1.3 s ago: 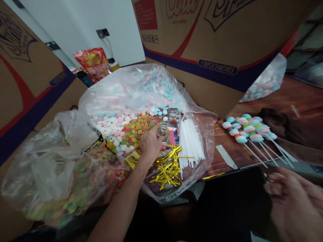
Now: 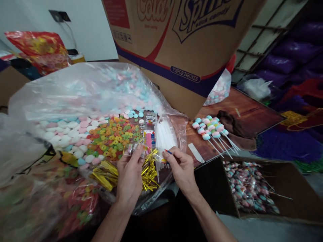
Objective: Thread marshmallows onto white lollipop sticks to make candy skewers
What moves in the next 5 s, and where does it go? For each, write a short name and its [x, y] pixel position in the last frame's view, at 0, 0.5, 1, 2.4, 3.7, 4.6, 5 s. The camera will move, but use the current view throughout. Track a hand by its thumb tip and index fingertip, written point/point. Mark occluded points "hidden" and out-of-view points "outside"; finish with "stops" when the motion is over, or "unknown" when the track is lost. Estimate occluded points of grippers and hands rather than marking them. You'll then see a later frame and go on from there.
clear printed candy wrapper: [150, 155] [159, 152] [154, 146] [152, 152] [142, 152] [110, 158] [119, 147]
pastel marshmallow skewer: hidden hidden [207, 137] [176, 159] [144, 152] [113, 160] [119, 151]
left hand: [144, 144]/[140, 146] [145, 142]/[143, 144] [134, 140]/[136, 144] [133, 140]/[135, 145] [142, 141]/[147, 146] [125, 176]/[131, 167] [124, 163]/[124, 165]
right hand: [165, 151]/[170, 163] [180, 145]/[179, 160] [211, 141]/[214, 138] [196, 166]/[194, 167] [165, 171]/[164, 177] [127, 170]/[130, 188] [165, 158]/[162, 159]

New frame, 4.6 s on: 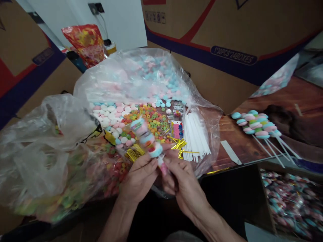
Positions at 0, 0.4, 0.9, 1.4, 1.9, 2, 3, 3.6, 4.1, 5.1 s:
clear printed candy wrapper: [147, 140] [153, 131] [176, 129] [184, 129] [186, 132] [189, 131] [199, 132] [216, 132] hidden hidden
pastel marshmallow skewer: [150, 143] [153, 134] [175, 133] [183, 134] [185, 137] [188, 136] [197, 137] [216, 137] hidden hidden
gold twist tie: hidden [188, 151] [172, 154] [180, 149] [184, 153] [183, 152] [192, 152] [217, 165] hidden hidden
clear printed candy wrapper: hidden hidden hidden hidden hidden hidden hidden hidden [175, 121] [187, 137]
left hand: [162, 159]/[165, 152] [159, 147]/[158, 148] [175, 143]/[174, 146] [179, 148]/[175, 149] [187, 149]/[179, 156] [184, 146]/[180, 149] [190, 140]/[195, 146] [229, 153]/[221, 160] [175, 115]/[172, 115] [189, 133]/[184, 133]
right hand: [163, 154]/[164, 171] [195, 149]/[191, 150] [185, 151]/[184, 156] [181, 146]/[182, 152] [187, 151]/[188, 156] [188, 151]/[190, 156] [199, 153]/[196, 155] [218, 167]/[211, 170] [313, 174]/[287, 166] [195, 139]/[194, 149]

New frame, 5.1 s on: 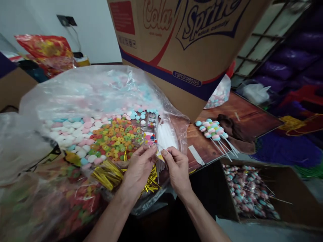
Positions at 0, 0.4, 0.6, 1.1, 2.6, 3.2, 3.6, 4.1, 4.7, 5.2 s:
clear printed candy wrapper: [155, 149] [159, 148] [165, 151] [164, 151] [148, 148] [149, 153] [152, 151] [152, 152] [147, 148] [151, 147]
pastel marshmallow skewer: hidden hidden hidden hidden [174, 160] [171, 163] [168, 161] [165, 159] [154, 156] [153, 150]
left hand: [157, 146]/[153, 145] [157, 144]/[153, 144] [157, 142]/[154, 144] [150, 137]/[150, 140] [129, 136]/[132, 141] [133, 137]/[136, 142] [134, 139]/[136, 145] [134, 138]/[142, 140] [148, 140]/[156, 146] [157, 144]/[161, 149]
right hand: [162, 150]/[163, 159] [170, 152]/[172, 161] [176, 148]/[177, 157] [208, 140]/[203, 147] [196, 172]/[192, 169] [191, 174]/[190, 174] [185, 172]/[182, 173] [182, 171]/[179, 172] [169, 170]/[166, 173] [165, 167]/[160, 168]

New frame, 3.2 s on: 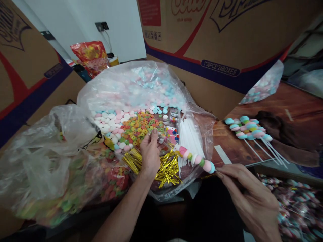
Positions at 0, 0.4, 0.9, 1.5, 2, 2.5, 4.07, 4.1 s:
clear printed candy wrapper: [173, 146] [175, 144] [176, 145] [171, 140] [175, 140] [175, 133] [132, 134] [132, 134]
pastel marshmallow skewer: [196, 159] [192, 156] [188, 154] [178, 149] [177, 143] [176, 137] [132, 138] [132, 138]
left hand: [158, 128]/[160, 133] [159, 130]/[160, 136] [159, 129]/[165, 133] [172, 133]/[180, 140] [181, 137]/[185, 143] [186, 143]/[189, 148] [135, 148]/[133, 147] [135, 147]/[134, 146]
right hand: [219, 174]/[218, 173] [211, 171]/[208, 171] [207, 168]/[204, 169] [193, 165]/[189, 167] [189, 161]/[183, 161] [184, 163]/[182, 170] [152, 142]/[151, 144] [155, 140]/[152, 143]

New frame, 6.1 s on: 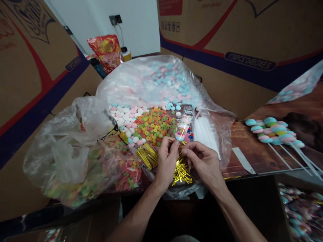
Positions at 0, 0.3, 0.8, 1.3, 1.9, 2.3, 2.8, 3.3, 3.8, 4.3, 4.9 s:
clear printed candy wrapper: [184, 125] [192, 128] [200, 133] [196, 131] [205, 125] [228, 139] outside hidden hidden hidden hidden
pastel marshmallow skewer: [183, 130] [190, 132] [198, 137] [194, 135] [204, 130] [226, 141] outside hidden hidden hidden hidden
gold twist tie: [183, 145] [186, 146] [193, 152] [194, 150] [201, 153] [217, 151] hidden hidden hidden hidden hidden
clear printed candy wrapper: hidden hidden hidden hidden hidden hidden hidden [183, 126] [192, 136] [198, 141] [206, 145]
left hand: [178, 140]/[177, 145] [185, 140]/[182, 146] [195, 145]/[190, 153] [194, 147]/[190, 150] [195, 137]/[202, 142] [208, 147]/[212, 157] [211, 139]/[208, 135] [179, 116]/[180, 118] [193, 131]/[191, 132] [200, 134]/[195, 136] [193, 130]/[189, 131]
right hand: [182, 149]/[184, 150] [186, 145]/[188, 151] [194, 150]/[197, 155] [202, 150]/[197, 154] [213, 149]/[207, 153] [231, 157]/[223, 159] [304, 205]/[291, 205] [227, 165]/[220, 162] [193, 140]/[192, 141] [211, 140]/[210, 154] [221, 141]/[225, 159]

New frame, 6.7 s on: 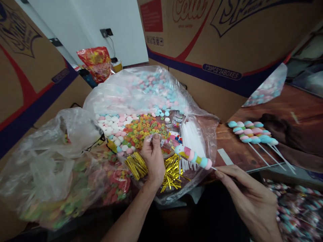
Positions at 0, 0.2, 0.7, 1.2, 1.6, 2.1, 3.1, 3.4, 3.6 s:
clear printed candy wrapper: [175, 146] [175, 147] [170, 144] [168, 139] [168, 140] [171, 144] [174, 142] [169, 145] [169, 145]
pastel marshmallow skewer: [193, 157] [190, 155] [186, 157] [180, 157] [178, 158] [178, 156] [177, 150] [175, 155] [175, 156]
left hand: [156, 134]/[159, 140] [155, 135]/[159, 141] [159, 130]/[167, 136] [176, 134]/[178, 142] [174, 136]/[179, 145] [177, 136]/[182, 144] [182, 140]/[186, 148] [169, 136]/[180, 144] [169, 136]/[181, 147]
right hand: [219, 175]/[215, 171] [213, 172]/[209, 170] [206, 170]/[202, 167] [196, 178]/[190, 174] [191, 178]/[184, 178] [189, 171]/[186, 180] [185, 164]/[180, 164] [190, 171]/[184, 173] [191, 172]/[185, 174]

